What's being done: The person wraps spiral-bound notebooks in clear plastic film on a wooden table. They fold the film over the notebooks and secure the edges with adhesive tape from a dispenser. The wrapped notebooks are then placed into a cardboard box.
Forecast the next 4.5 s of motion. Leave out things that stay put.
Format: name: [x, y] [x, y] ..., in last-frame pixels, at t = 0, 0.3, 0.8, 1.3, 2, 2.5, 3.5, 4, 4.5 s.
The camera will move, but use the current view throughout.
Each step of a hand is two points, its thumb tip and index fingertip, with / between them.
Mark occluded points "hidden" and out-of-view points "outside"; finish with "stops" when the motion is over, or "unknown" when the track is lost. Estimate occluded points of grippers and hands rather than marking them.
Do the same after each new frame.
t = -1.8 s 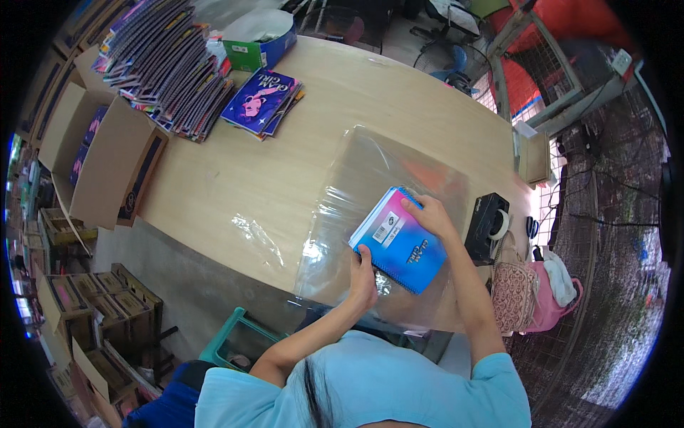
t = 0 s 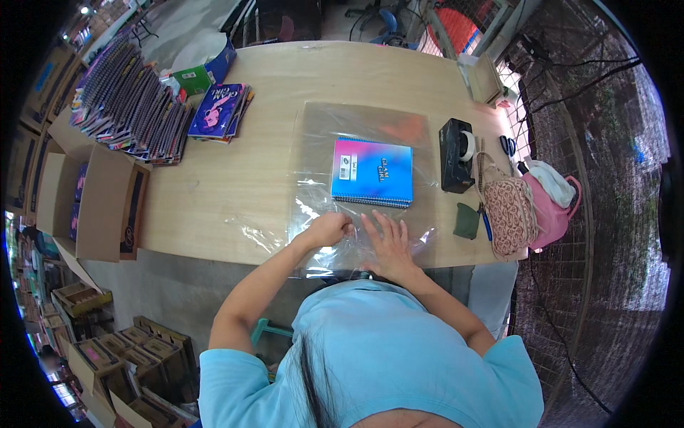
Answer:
left hand: [348, 229]/[346, 229] [353, 246]/[358, 223] [314, 192]/[327, 174] [381, 243]/[390, 206] [383, 246]/[388, 214] [383, 246]/[389, 215] [387, 223]/[381, 197] [387, 226]/[387, 192] [381, 229]/[385, 197]
right hand: [366, 256]/[366, 223] [396, 235]/[390, 223] [446, 199]/[447, 198] [420, 144]/[422, 142] [357, 147]/[372, 158] [377, 129]/[376, 126] [381, 132]/[376, 123] [378, 155]/[371, 150] [376, 172]/[369, 169]

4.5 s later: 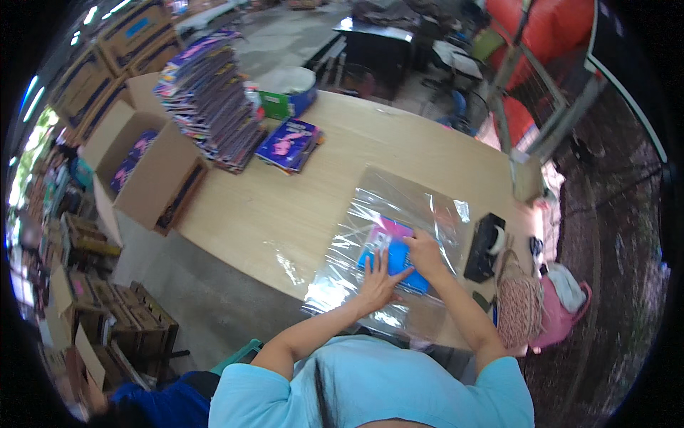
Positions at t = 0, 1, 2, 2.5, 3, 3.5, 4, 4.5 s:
clear plastic film sheet: [393, 255] [398, 255] [401, 258] [399, 256] [399, 256] [401, 255] [401, 256] [404, 264]
left hand: [399, 296]/[412, 269] [396, 285]/[397, 258] [379, 281]/[392, 255] [376, 279]/[390, 254] [377, 279]/[392, 253] [368, 255]/[364, 231] [400, 282]/[384, 263] [387, 277]/[371, 241]
right hand: [410, 245]/[405, 241] [399, 264]/[399, 258] [442, 294]/[438, 287] [490, 269]/[490, 275] [417, 252]/[432, 237] [406, 265]/[438, 241] [401, 240]/[416, 219] [413, 273]/[423, 261]

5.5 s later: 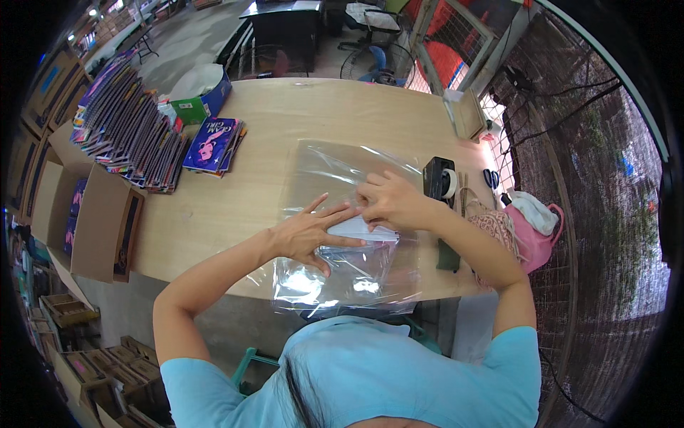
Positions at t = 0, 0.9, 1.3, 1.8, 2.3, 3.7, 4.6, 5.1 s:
left hand: [325, 279]/[364, 245] [335, 274]/[357, 239] [333, 274]/[354, 238] [334, 274]/[355, 238] [349, 256]/[365, 229] [360, 244]/[348, 226] [337, 230]/[340, 229] [349, 241]/[356, 208]
right hand: [375, 230]/[371, 220] [368, 192]/[382, 172] [449, 205]/[449, 211] [430, 221]/[427, 209] [358, 221]/[374, 171] [383, 236]/[389, 228] [373, 239]/[366, 232] [379, 250]/[374, 240]

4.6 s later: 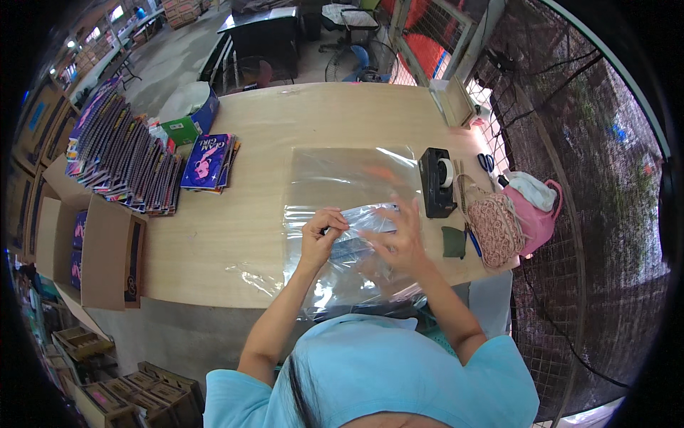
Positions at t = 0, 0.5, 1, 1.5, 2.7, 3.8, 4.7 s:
stack of spiral notebooks: [360, 227] [365, 227] [363, 226] [365, 224] [352, 237] [356, 235] [345, 230]
clear plastic film sheet: [360, 227] [365, 227] [363, 226] [365, 224] [352, 237] [356, 235] [345, 230]
left hand: [342, 231]/[345, 229] [356, 241]/[358, 207] [356, 241]/[353, 211] [359, 241]/[354, 209] [318, 240]/[336, 223] [317, 285]/[351, 247] [333, 282]/[358, 239]
right hand: [379, 236]/[372, 230] [385, 246]/[379, 237] [449, 201]/[448, 206] [375, 241]/[374, 250] [387, 262]/[396, 217] [399, 233]/[391, 227] [350, 226]/[368, 166]

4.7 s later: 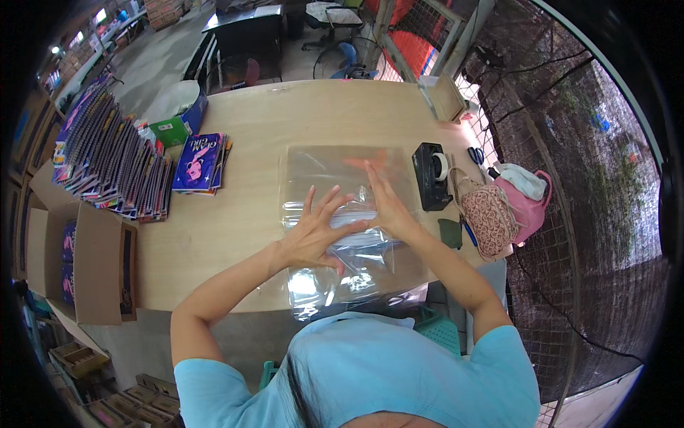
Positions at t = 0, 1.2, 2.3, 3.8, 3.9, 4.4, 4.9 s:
stack of spiral notebooks: [351, 227] [362, 231] [365, 236] [360, 223] stops
clear plastic film sheet: [351, 227] [362, 231] [365, 236] [360, 220] [358, 221] stops
left hand: [342, 279]/[365, 234] [331, 282]/[355, 242] [347, 165]/[330, 132] [344, 220]/[341, 211] [341, 221]/[342, 216] [343, 224]/[342, 222] [351, 245]/[352, 206]
right hand: [354, 222]/[370, 163] [426, 207]/[425, 198] [383, 245]/[387, 224] [369, 211]/[362, 191] [373, 210]/[363, 188] [365, 244]/[363, 241] [366, 249]/[359, 242]

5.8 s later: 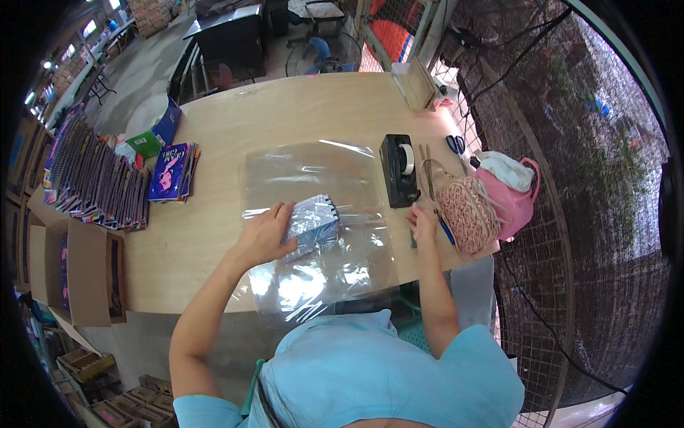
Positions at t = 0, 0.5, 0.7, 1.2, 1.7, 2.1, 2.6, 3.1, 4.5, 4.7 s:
stack of spiral notebooks: [306, 226] [306, 223] [308, 221] [241, 219] [33, 261] [92, 290] [82, 296] hidden hidden hidden
stack of spiral notebooks: [173, 172] [173, 172] [173, 172] [173, 172] [173, 172] [173, 172] [173, 172] [182, 180] [311, 215] [319, 218]
clear plastic film sheet: [306, 226] [306, 223] [308, 221] [241, 219] [33, 261] [92, 290] [82, 296] hidden hidden hidden
left hand: [294, 241]/[290, 204] [299, 241]/[297, 203] [306, 238]/[295, 204] [269, 304]/[258, 275] [85, 313]/[70, 321] [92, 309]/[76, 322] [150, 223]/[142, 208] [176, 176]/[179, 183] [303, 240]/[275, 195] [307, 237]/[284, 202]
right hand: [410, 203]/[408, 206] [314, 239]/[318, 247] [316, 236]/[325, 244] [308, 222]/[291, 219] [40, 244]/[26, 219] [92, 288]/[92, 268] [166, 176]/[176, 170] [191, 176]/[214, 174] [328, 232]/[345, 186] [339, 218]/[348, 194]

